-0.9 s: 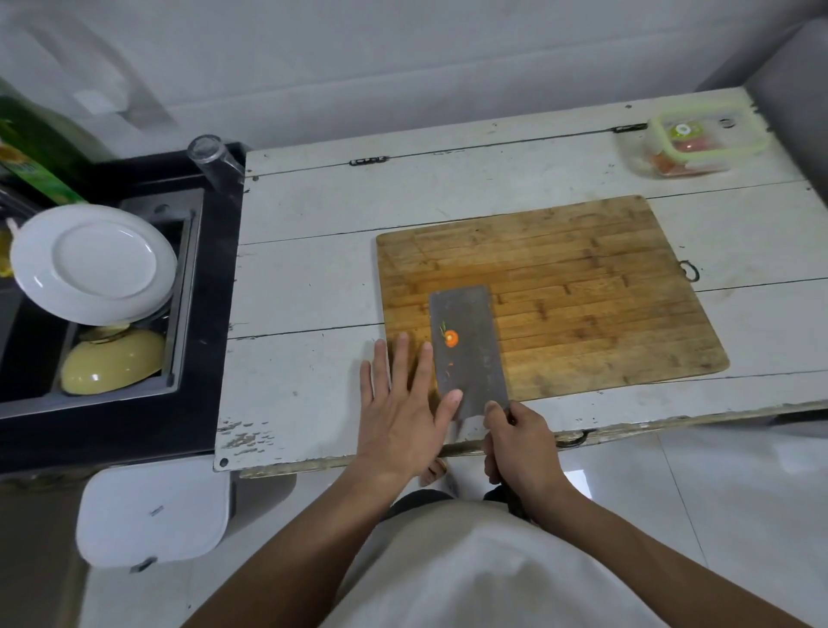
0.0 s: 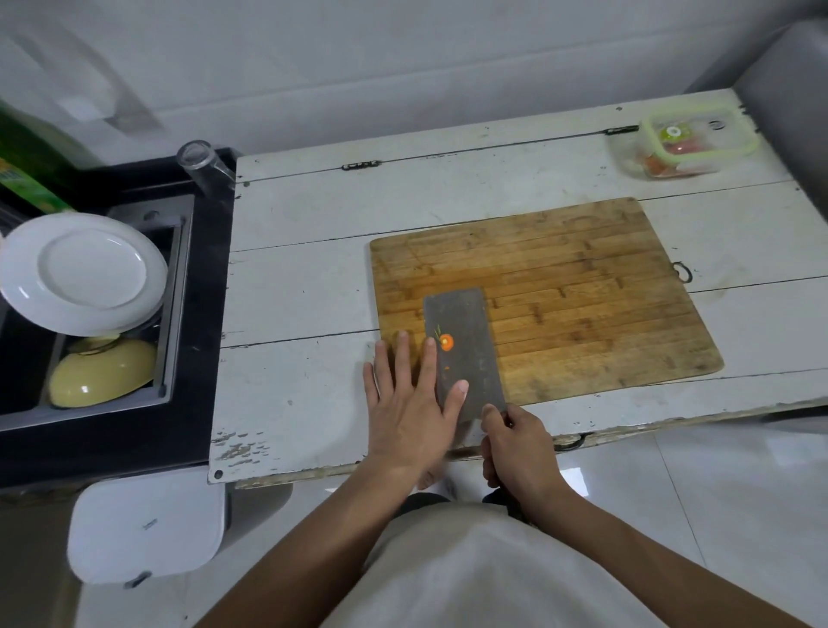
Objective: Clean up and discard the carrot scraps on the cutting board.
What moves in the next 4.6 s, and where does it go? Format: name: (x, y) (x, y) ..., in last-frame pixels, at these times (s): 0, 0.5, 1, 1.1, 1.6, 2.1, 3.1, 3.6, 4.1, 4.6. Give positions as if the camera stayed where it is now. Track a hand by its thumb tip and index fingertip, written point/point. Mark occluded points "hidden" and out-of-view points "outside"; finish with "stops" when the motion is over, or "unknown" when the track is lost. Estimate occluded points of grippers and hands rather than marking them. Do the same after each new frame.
steel cleaver with wooden handle: (468, 372) (467, 377) (501, 384) (516, 384) (671, 520) outside outside outside outside outside
orange carrot scrap with green stem: (446, 342) (449, 347) (485, 347) (499, 346) (667, 471) outside hidden outside outside hidden
left hand: (458, 378)/(428, 335) (441, 360)/(443, 359) (398, 369)/(438, 337) (404, 398)/(448, 349) (544, 490)/(585, 487) outside unknown
right hand: (486, 406)/(486, 436) (492, 414)/(486, 440) (520, 422)/(517, 445) (534, 425)/(530, 448) (686, 582)/(666, 602) outside outside outside outside outside

